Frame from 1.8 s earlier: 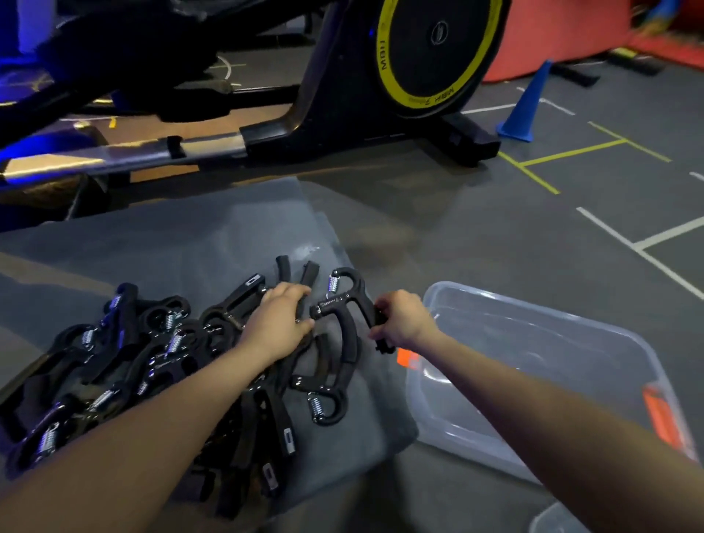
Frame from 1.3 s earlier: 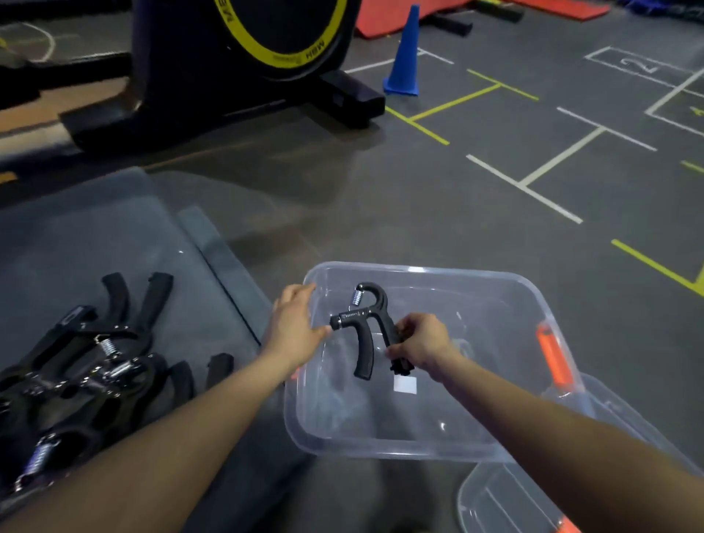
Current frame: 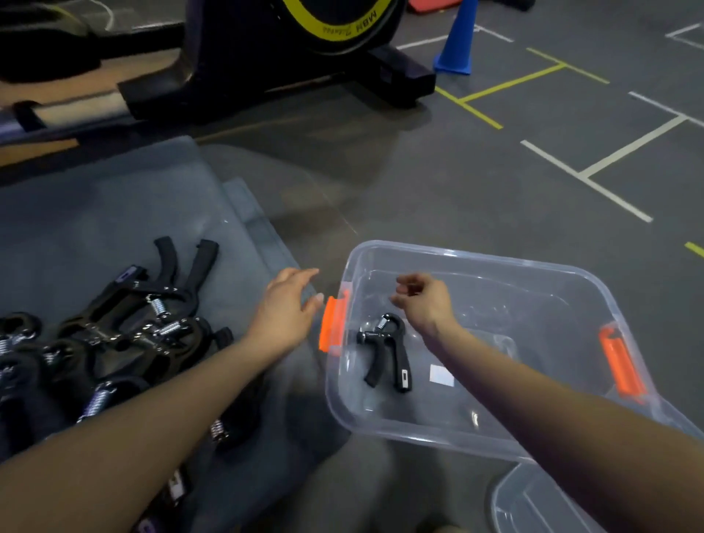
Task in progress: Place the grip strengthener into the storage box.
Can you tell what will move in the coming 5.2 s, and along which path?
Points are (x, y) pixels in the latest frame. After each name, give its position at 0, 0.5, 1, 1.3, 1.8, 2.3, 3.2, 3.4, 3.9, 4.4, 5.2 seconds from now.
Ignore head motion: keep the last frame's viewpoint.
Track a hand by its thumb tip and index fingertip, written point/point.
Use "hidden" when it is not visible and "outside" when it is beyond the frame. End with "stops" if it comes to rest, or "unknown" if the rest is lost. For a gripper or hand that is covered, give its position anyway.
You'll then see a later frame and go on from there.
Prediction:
black grip strengthener: (233, 401) (233, 401) (229, 394) (247, 315) (343, 270) (391, 282) (390, 336) (390, 338) (387, 345) (382, 358) (382, 358)
left hand: (320, 295)/(315, 269) (199, 375)/(204, 338) (182, 376)/(187, 339) (175, 326)/(171, 290) (328, 298)/(332, 284) (385, 305)/(384, 289) (352, 292)/(349, 266) (352, 295)/(350, 268) (352, 296)/(350, 269) (266, 312)/(262, 282) (29, 471)/(38, 416)
right hand: (393, 300)/(395, 285) (272, 341)/(266, 326) (268, 357)/(253, 353) (297, 327)/(284, 306) (363, 308)/(339, 305) (396, 309)/(401, 279) (397, 355)/(404, 341) (398, 357)/(404, 340) (399, 351)/(397, 333) (346, 286)/(356, 265) (144, 458)/(164, 425)

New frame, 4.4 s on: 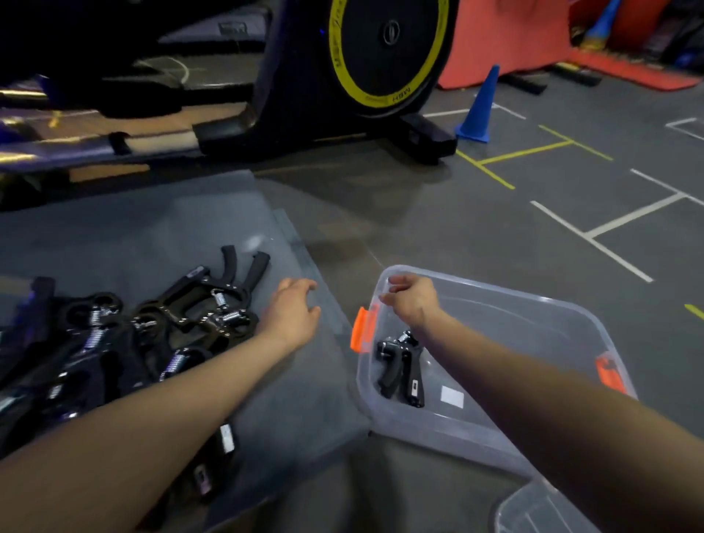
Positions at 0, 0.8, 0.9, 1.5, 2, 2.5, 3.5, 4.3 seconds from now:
black grip strengthener: (189, 368) (189, 368) (188, 392) (314, 313) (440, 331) (409, 351) (403, 364) (403, 364)
left hand: (316, 307)/(314, 285) (126, 405)/(134, 365) (132, 408)/(139, 367) (248, 326)/(250, 295) (377, 313)/(379, 282) (380, 307)/(378, 283) (328, 310)/(325, 289) (86, 448)/(91, 400)
right hand: (380, 296)/(388, 282) (202, 417)/(221, 393) (203, 419)/(217, 400) (323, 334)/(336, 316) (445, 350)/(456, 342) (412, 372)/(426, 364) (393, 313)/(397, 299) (188, 417)/(201, 389)

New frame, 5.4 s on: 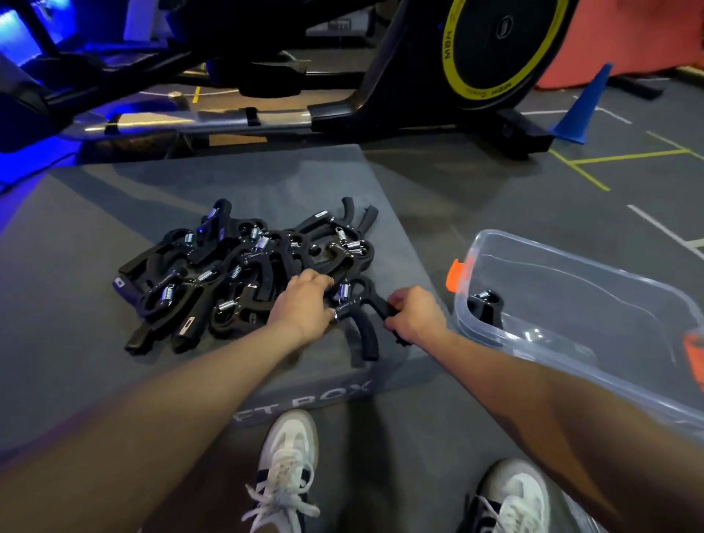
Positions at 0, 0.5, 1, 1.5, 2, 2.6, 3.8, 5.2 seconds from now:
black grip strengthener: (361, 311) (494, 261) (506, 296) (501, 294) (491, 297) stops
black grip strengthener: (269, 269) (269, 269) (269, 269) (269, 269) (269, 269) (269, 269) (338, 236) (495, 288)
left hand: (335, 305)/(332, 275) (444, 268)/(439, 244) (476, 276)/(472, 248) (479, 269)/(473, 244) (479, 270)/(472, 247) (356, 257)/(353, 239) (313, 246)/(309, 225) (474, 288)/(470, 256)
right hand: (386, 326)/(384, 314) (505, 291)/(503, 281) (510, 323)/(510, 318) (501, 319)/(503, 312) (503, 303)/(511, 298) (398, 249)/(404, 242) (357, 241)/(360, 235) (502, 305)/(513, 302)

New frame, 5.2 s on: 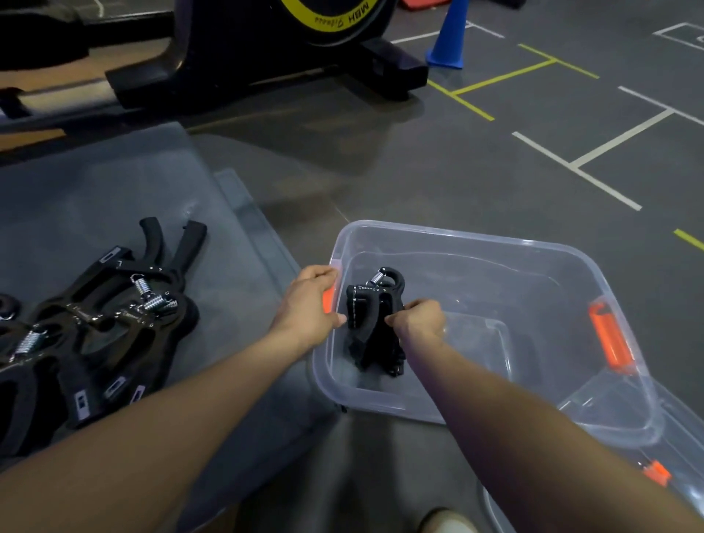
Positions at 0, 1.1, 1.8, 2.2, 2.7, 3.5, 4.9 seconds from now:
black grip strengthener: (374, 306) (367, 323) stops
black grip strengthener: (55, 374) (55, 374) (55, 374) (49, 374) (57, 286) (383, 257) (380, 305)
left hand: (344, 319)/(333, 269) (285, 299)/(270, 265) outside (49, 409)/(13, 404) (45, 333)/(15, 325) (349, 305)/(339, 256) (343, 305)/(339, 257)
right hand: (391, 319)/(401, 316) (341, 269)/(355, 243) (80, 363)/(96, 327) (97, 346)/(112, 316) (91, 319)/(112, 289) (397, 300)/(401, 271) (385, 327)/(391, 316)

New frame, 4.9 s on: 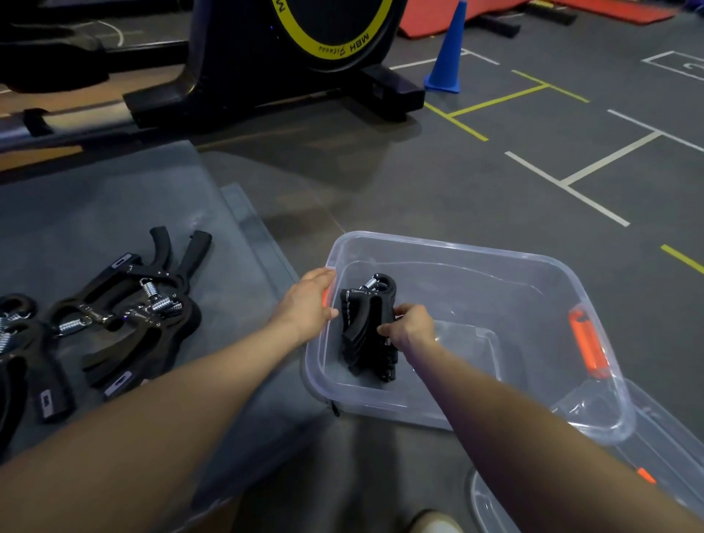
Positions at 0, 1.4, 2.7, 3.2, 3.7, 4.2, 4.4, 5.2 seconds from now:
black grip strengthener: (371, 310) (367, 325) (367, 325) (367, 325) (367, 325) (367, 325) (367, 325) hidden
black grip strengthener: (141, 339) (141, 339) (327, 248) (399, 295) (372, 296) (371, 297) (372, 298) (374, 313)
left hand: (335, 308)/(333, 264) (127, 350)/(121, 327) (315, 254)/(298, 242) (348, 302)/(339, 258) (333, 299)/(333, 258) (334, 302)/(333, 259) (334, 301)/(334, 261) (125, 343)/(119, 312)
right hand: (376, 331)/(382, 321) (171, 311)/(188, 288) (324, 276)/(335, 262) (404, 317)/(418, 308) (376, 312)/(388, 305) (375, 313)/(386, 301) (378, 307)/(389, 296) (185, 308)/(200, 284)

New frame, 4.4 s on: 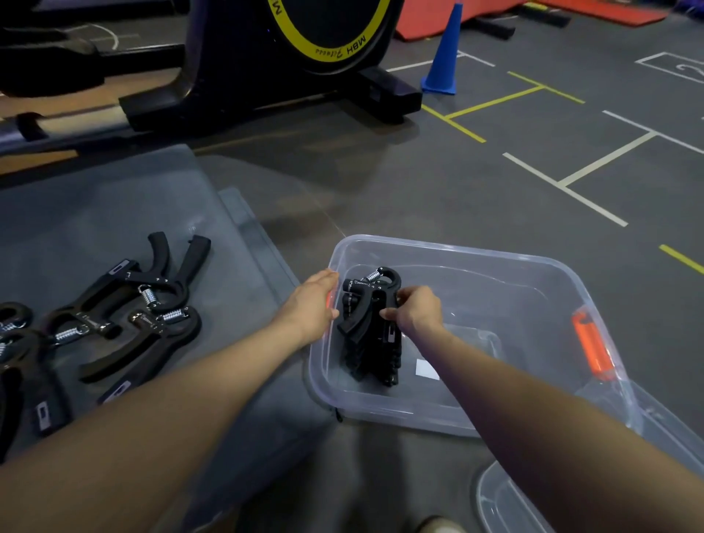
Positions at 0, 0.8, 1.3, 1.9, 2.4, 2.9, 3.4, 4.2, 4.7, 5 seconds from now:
black grip strengthener: (374, 302) (376, 318) stops
black grip strengthener: (151, 344) (151, 344) (155, 347) (190, 274) (392, 220) (449, 290) (439, 318) (425, 340) (423, 352) (423, 352)
left hand: (336, 306)/(335, 266) (123, 352)/(116, 321) (109, 352)/(123, 338) (178, 300)/(155, 289) (391, 250)/(362, 245) (410, 306)/(410, 291) (399, 323)/(387, 283) (397, 330)/(389, 290) (395, 331)/(387, 291) (396, 324)/(389, 292)
right hand: (380, 312)/(391, 300) (184, 316)/(200, 291) (184, 311)/(200, 288) (228, 266)/(255, 238) (395, 252)/(414, 234) (455, 315)/(463, 303) (451, 340)/(453, 327) (433, 360)/(439, 349) (432, 349)/(428, 335) (439, 335)/(444, 315)

